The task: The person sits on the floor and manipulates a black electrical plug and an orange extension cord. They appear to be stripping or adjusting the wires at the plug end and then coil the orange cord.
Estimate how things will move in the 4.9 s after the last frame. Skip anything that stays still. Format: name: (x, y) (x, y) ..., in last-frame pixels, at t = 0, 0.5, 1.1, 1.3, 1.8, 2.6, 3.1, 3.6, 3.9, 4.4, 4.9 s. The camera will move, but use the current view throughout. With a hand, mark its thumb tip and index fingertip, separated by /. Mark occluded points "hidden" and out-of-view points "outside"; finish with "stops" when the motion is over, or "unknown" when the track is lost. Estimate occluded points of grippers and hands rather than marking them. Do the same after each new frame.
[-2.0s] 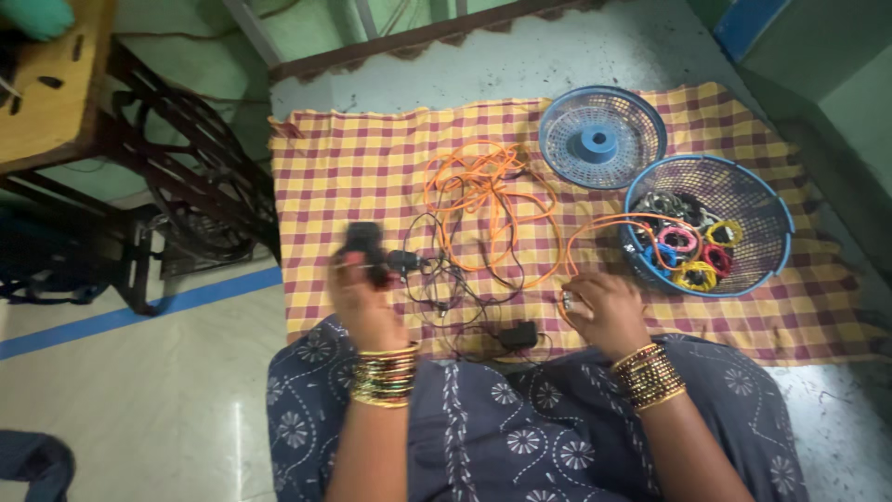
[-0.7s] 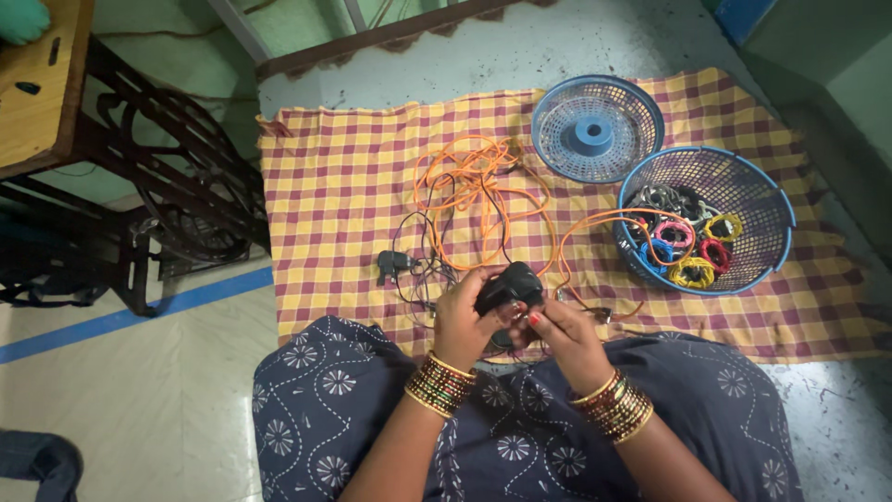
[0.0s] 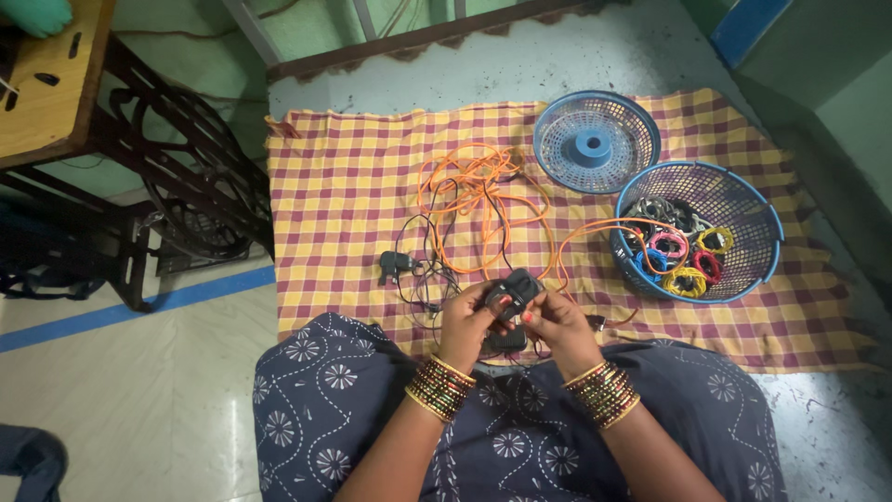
left hand: (503, 298)/(508, 287) (493, 287)/(503, 286) (508, 291)/(513, 308) (500, 286)/(508, 310) (497, 283)/(507, 311) (532, 318)/(503, 275) (522, 314)/(504, 279) (515, 304)/(499, 271) (514, 298)/(503, 285) (490, 282)/(500, 289) (483, 284)/(497, 288)
right hand: (527, 314)/(528, 310) (528, 313)/(520, 299) (526, 312)/(525, 310) (524, 313)/(528, 311) (519, 318)/(522, 281) (532, 305)/(532, 304) (534, 308)/(526, 289) (529, 308)/(526, 290) (526, 311)/(521, 295) (522, 311)/(529, 311) (523, 314)/(527, 305)

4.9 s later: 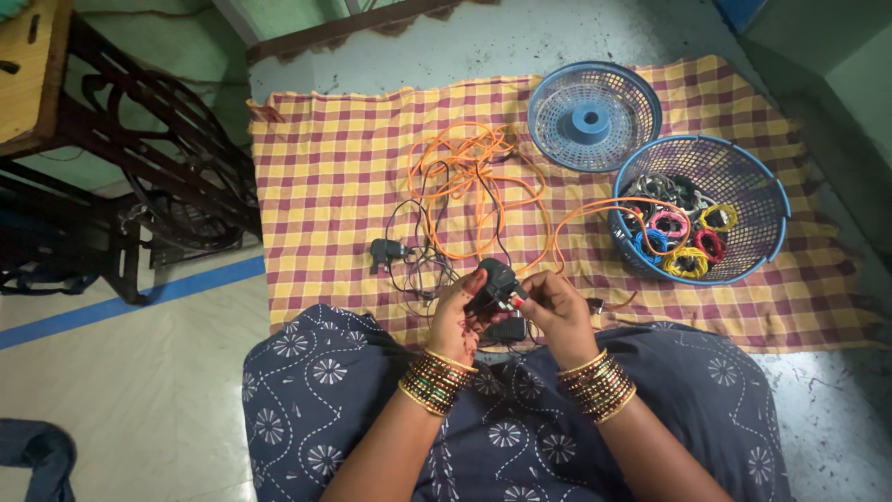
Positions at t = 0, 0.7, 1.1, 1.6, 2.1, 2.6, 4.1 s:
black power adapter with thin cord: (493, 284) (502, 287) (502, 284) (497, 280) (428, 259) (356, 256) (482, 293)
left hand: (476, 273)/(491, 277) (476, 273)/(498, 274) (501, 285)/(498, 284) (496, 279)/(492, 277) (419, 253)/(420, 247) (334, 254)/(352, 246) (466, 283)/(470, 293)
right hand: (519, 303)/(523, 293) (519, 302)/(514, 290) (522, 299)/(519, 290) (526, 300)/(520, 286) (533, 295)/(541, 289) (538, 291)/(549, 281) (501, 311)/(499, 315)

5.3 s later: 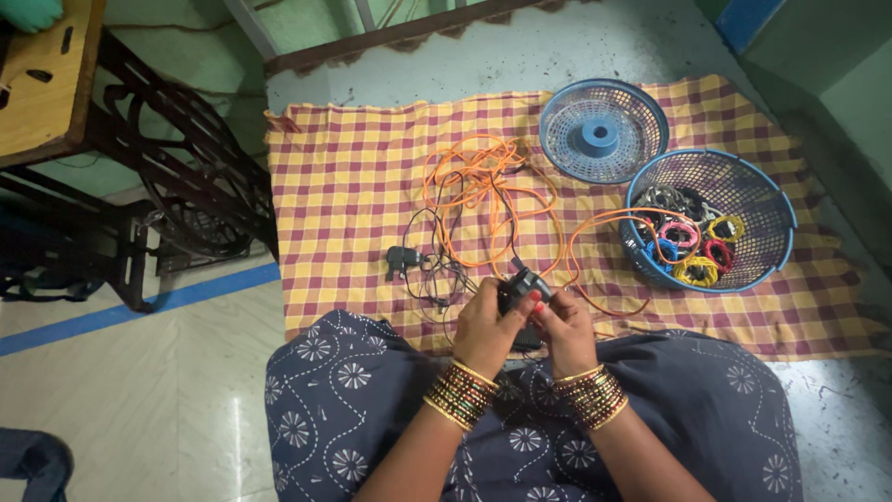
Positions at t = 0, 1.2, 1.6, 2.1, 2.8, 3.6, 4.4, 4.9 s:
black power adapter with thin cord: (524, 291) (518, 306) (528, 299) (523, 296) (519, 294) (518, 303) (424, 283) (445, 277)
left hand: (535, 293)/(510, 298) (504, 281)/(523, 301) (514, 285)/(511, 298) (524, 296)/(523, 290) (528, 301)/(526, 295) (541, 332)/(517, 276) (447, 298)/(426, 259) (429, 273)/(451, 269)
right hand: (538, 305)/(537, 302) (533, 320)/(528, 296) (539, 309)/(535, 313) (538, 309)/(531, 307) (539, 310)/(532, 312) (541, 331)/(528, 325) (555, 323)/(563, 320) (541, 306)/(551, 302)

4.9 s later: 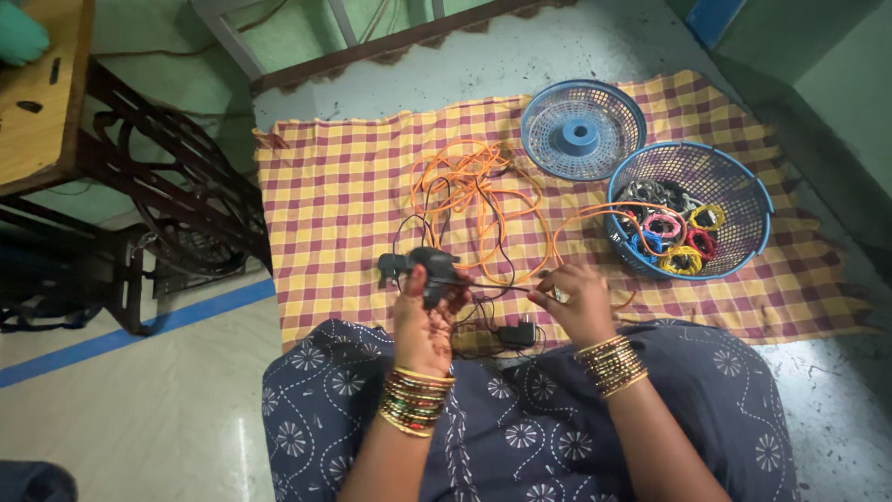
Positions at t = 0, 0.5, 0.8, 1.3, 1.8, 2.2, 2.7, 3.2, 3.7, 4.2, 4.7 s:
black power adapter with thin cord: (433, 273) (489, 286) (496, 284) (495, 290) (501, 294) (504, 290) (504, 289) (498, 288) (492, 295) (501, 304) (504, 291)
left hand: (416, 268)/(438, 264) (508, 290)/(490, 277) (500, 286)/(502, 279) (484, 276)/(501, 283) (479, 276)/(505, 281) (474, 278)/(500, 283) (506, 286)/(507, 297) (482, 274)/(503, 296) (473, 277)/(499, 294) (477, 276)/(501, 284) (504, 293)/(507, 285)
right hand: (530, 296)/(540, 291) (521, 307)/(507, 312) (521, 305)/(519, 309) (515, 303)/(526, 308) (519, 311)/(513, 290) (524, 300)/(525, 295) (521, 299)/(531, 302) (524, 299)/(524, 298) (517, 303)/(523, 298) (520, 312)/(508, 291) (523, 304)/(516, 294)

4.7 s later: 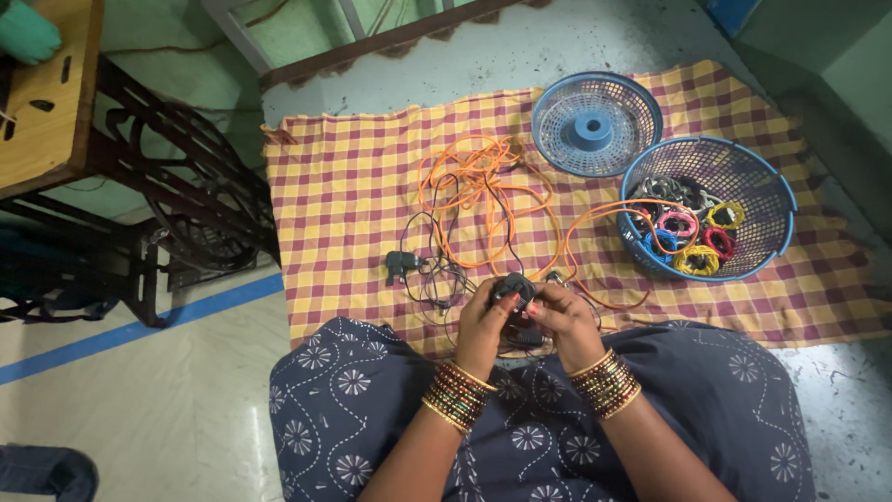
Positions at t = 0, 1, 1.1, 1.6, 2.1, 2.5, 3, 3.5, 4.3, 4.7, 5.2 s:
black power adapter with thin cord: (513, 294) (499, 306) (498, 307) (505, 309) (516, 295) (506, 301) (499, 303) (507, 307) (506, 295) (499, 298) (505, 305)
left hand: (512, 297)/(515, 288) (476, 292)/(495, 296) (477, 290)/(501, 299) (479, 287)/(513, 295) (509, 287)/(520, 302) (492, 280)/(512, 295) (483, 279)/(503, 296) (485, 280)/(514, 304) (497, 283)/(510, 298) (484, 278)/(504, 304) (483, 280)/(507, 307)

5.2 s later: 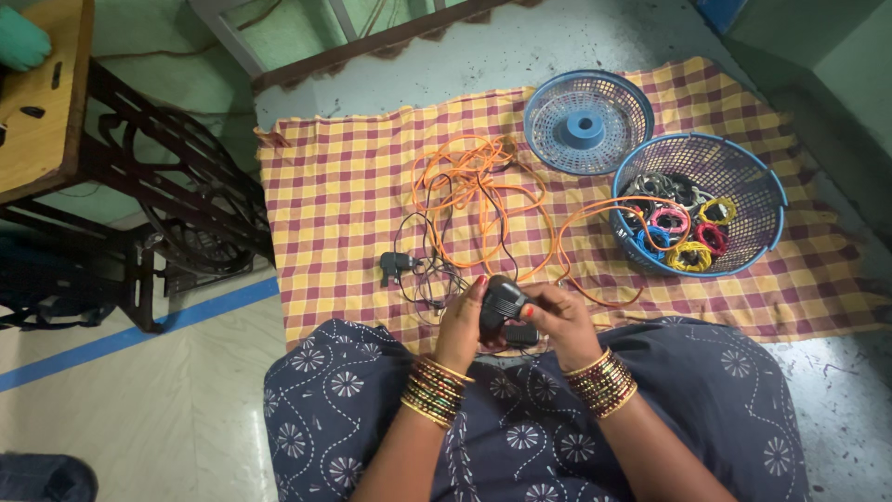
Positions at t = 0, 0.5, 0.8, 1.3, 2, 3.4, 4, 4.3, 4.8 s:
left hand: (478, 278)/(502, 306) (516, 294)/(511, 296) (494, 285)/(507, 296) (482, 282)/(507, 296) (473, 280)/(490, 284) (476, 281)/(501, 296) (470, 279)/(505, 295) (468, 276)/(502, 292) (467, 274)/(496, 289)
right hand: (525, 309)/(519, 299) (525, 304)/(524, 297) (522, 304)/(517, 300) (523, 307)/(525, 307) (518, 312)/(508, 296) (517, 307)/(517, 300) (520, 306)/(521, 309) (523, 305)/(524, 311) (527, 314)/(529, 320)

